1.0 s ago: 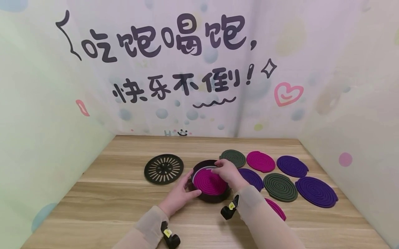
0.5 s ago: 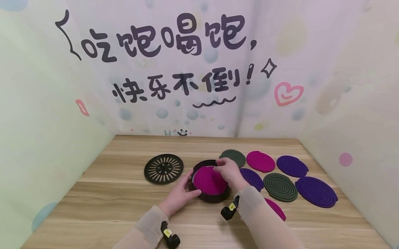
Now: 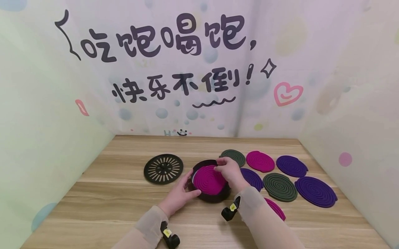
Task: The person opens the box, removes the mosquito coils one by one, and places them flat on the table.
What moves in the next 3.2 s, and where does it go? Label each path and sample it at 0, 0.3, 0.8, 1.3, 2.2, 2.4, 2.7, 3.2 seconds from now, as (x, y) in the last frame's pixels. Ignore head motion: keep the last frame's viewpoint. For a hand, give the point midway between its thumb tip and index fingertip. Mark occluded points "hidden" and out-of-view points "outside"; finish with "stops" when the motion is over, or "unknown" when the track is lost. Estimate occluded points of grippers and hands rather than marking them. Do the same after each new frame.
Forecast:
magenta mosquito coil: (210, 180) (209, 179) (209, 179) (209, 178) (213, 171) (220, 169) (238, 169) hidden
right hand: (215, 164) (214, 164) (213, 165) (211, 166) (219, 160) (226, 158) (243, 158) unknown

